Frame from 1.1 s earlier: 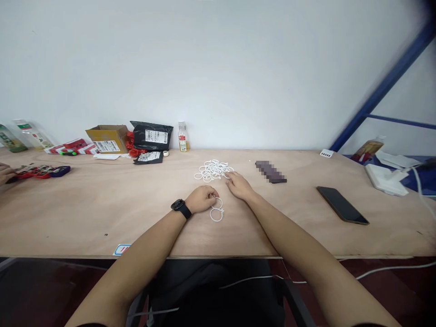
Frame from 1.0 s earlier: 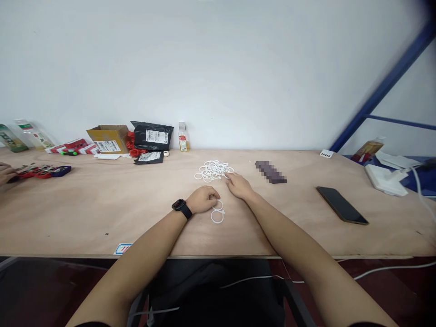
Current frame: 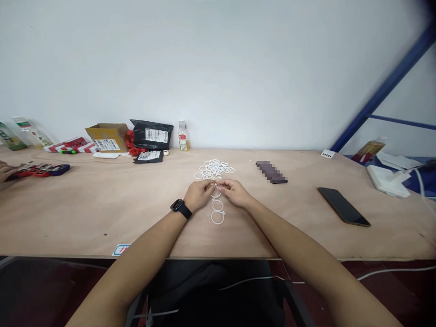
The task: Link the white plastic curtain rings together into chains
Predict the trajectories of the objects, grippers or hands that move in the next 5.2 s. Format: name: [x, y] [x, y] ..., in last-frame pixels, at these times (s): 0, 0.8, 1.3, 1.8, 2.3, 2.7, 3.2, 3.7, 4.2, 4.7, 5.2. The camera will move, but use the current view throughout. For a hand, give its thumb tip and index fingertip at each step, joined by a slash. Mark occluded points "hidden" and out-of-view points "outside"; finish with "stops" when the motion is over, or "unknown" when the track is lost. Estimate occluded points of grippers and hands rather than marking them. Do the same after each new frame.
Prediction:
white plastic curtain ring: [216, 192] [220, 194] [223, 196] [224, 194] [227, 196] [224, 204] stops
white plastic curtain ring: hidden hidden hidden [205, 177] [207, 178] [217, 185] [218, 191] [221, 193] [222, 193] [227, 192] [225, 194]
left hand: [215, 186]/[217, 181] [221, 188]/[222, 186] [208, 182]/[209, 177] [207, 179]/[207, 180] [209, 179]/[209, 182] [214, 183]/[214, 186] [216, 187]/[217, 189] [220, 191]/[219, 193] [221, 195]/[219, 197] [205, 180]/[205, 178] [206, 177]/[207, 176]
right hand: [218, 188]/[215, 185] [224, 190]/[223, 190] [225, 191]/[222, 191] [227, 190]/[223, 190] [227, 191]/[222, 193] [222, 187]/[219, 181] [221, 188]/[217, 186] [226, 189]/[220, 190] [226, 189]/[219, 192] [229, 187]/[222, 187] [225, 189]/[219, 187]

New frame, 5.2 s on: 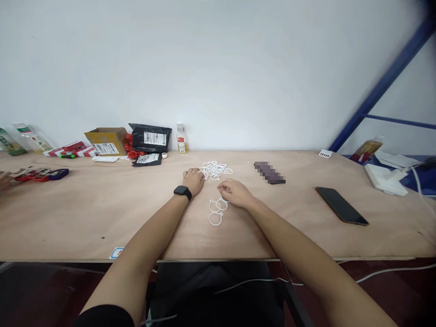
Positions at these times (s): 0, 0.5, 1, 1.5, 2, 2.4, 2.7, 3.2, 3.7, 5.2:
white plastic curtain ring: [202, 175] [201, 175] [217, 189] [220, 191] [225, 189] [230, 195] [237, 200] stops
white plastic curtain ring: hidden hidden hidden hidden hidden [204, 181] [210, 180] [220, 186] [222, 187] [220, 194]
left hand: [204, 179]/[205, 178] [204, 177]/[202, 178] [220, 186]/[218, 187] [221, 187]/[218, 191] [212, 184]/[212, 179] [209, 187]/[207, 185] [212, 183]/[212, 184] [222, 191]/[221, 186] [203, 184]/[203, 181] [205, 183]/[207, 182]
right hand: [223, 190]/[217, 189] [221, 190]/[217, 185] [223, 187]/[215, 182] [224, 188]/[218, 190] [230, 183]/[227, 188] [229, 188]/[228, 192] [225, 182]/[222, 177] [223, 184]/[218, 184] [228, 184]/[222, 185] [224, 181]/[220, 180]

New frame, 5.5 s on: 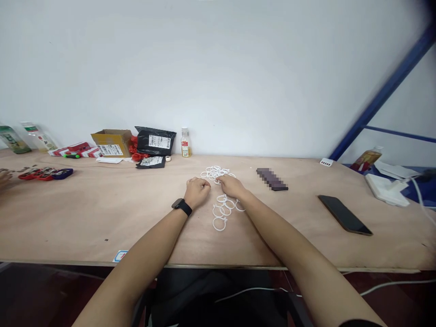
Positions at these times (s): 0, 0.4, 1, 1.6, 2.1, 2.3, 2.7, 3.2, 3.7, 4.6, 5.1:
white plastic curtain ring: hidden [217, 184] [217, 184] [218, 184] [213, 200] stops
white plastic curtain ring: hidden [225, 175] [233, 182] [235, 184] [229, 187] [228, 187] [226, 192] stops
white plastic curtain ring: hidden hidden hidden hidden hidden [210, 175] [205, 177] [204, 177] [211, 183] [209, 194] [209, 194]
white plastic curtain ring: hidden hidden hidden hidden hidden hidden hidden [231, 179] [239, 180] [235, 183] [236, 190]
left hand: [207, 186]/[211, 189] [210, 188]/[214, 194] [216, 199]/[221, 197] [217, 186]/[219, 188] [219, 186]/[220, 185] [211, 180]/[213, 176] [203, 179]/[208, 177] [201, 180]/[207, 184] [211, 189]/[214, 183] [214, 181]/[214, 179] [218, 180]/[220, 174]
right hand: [222, 182]/[216, 178] [229, 179]/[223, 176] [234, 182]/[231, 180] [241, 184]/[234, 185] [237, 191]/[230, 184] [238, 190]/[230, 189] [233, 188]/[229, 190] [232, 185]/[229, 177] [240, 180]/[236, 180] [240, 183]/[234, 183] [235, 186]/[231, 189]

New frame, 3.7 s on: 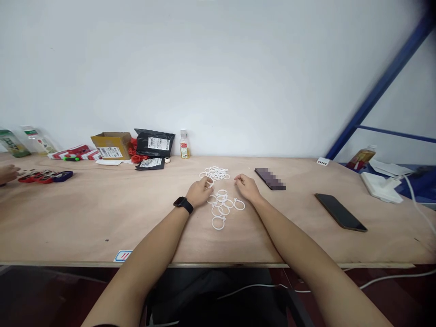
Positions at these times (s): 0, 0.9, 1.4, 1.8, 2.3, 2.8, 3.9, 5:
white plastic curtain ring: [210, 183] [208, 194] [208, 194] [208, 194] [208, 194] [208, 194] [208, 194] hidden
white plastic curtain ring: [237, 181] [234, 184] [234, 190] stops
white plastic curtain ring: hidden hidden hidden hidden [221, 179] [238, 172] [243, 177] hidden
left hand: [210, 189]/[213, 184] [213, 181]/[213, 180] [217, 181]/[219, 175] [214, 180]/[214, 182] [203, 171]/[203, 172] [201, 175]/[201, 172] [199, 182]/[203, 183] [211, 177]/[209, 180]
right hand: [239, 181]/[234, 180] [238, 183]/[232, 184] [234, 186]/[230, 189] [235, 183]/[231, 182] [221, 182]/[217, 180] [240, 174]/[238, 174] [240, 176]/[239, 175] [240, 179]/[234, 175]

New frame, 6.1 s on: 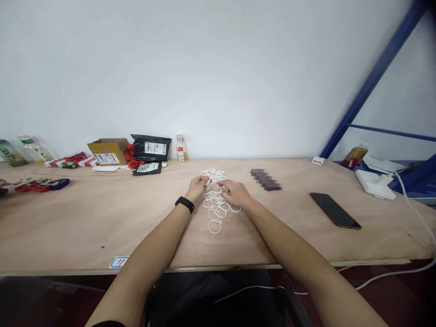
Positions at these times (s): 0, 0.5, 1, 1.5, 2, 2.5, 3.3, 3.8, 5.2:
white plastic curtain ring: [208, 183] [216, 188] [211, 182] [203, 181] [202, 181] [218, 188] hidden hidden hidden
left hand: [210, 176]/[209, 181] [218, 182]/[217, 187] [210, 180]/[214, 182] [205, 179]/[203, 178] [200, 183]/[204, 180] [211, 192]/[216, 189] [215, 191]/[218, 192] [216, 192]/[218, 192] [219, 188]/[218, 186]
right hand: [225, 192]/[216, 184] [217, 191]/[212, 184] [229, 183]/[224, 179] [234, 183]/[229, 183] [234, 182]/[227, 181] [231, 187]/[223, 182] [226, 182]/[219, 178] [231, 182]/[231, 182] [223, 185]/[223, 185]

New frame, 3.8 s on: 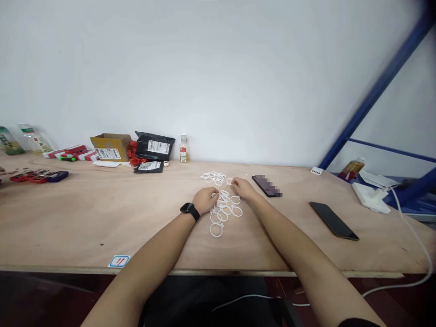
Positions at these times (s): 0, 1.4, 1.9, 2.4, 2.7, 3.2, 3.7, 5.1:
white plastic curtain ring: [230, 182] [225, 187] [227, 193] [239, 180] [233, 184] stops
left hand: [218, 194]/[219, 194] [222, 191]/[221, 189] [229, 198]/[229, 190] [218, 187]/[220, 184] [215, 189]/[218, 188] [210, 188]/[216, 190] [212, 189]/[220, 187] [213, 191]/[219, 187]

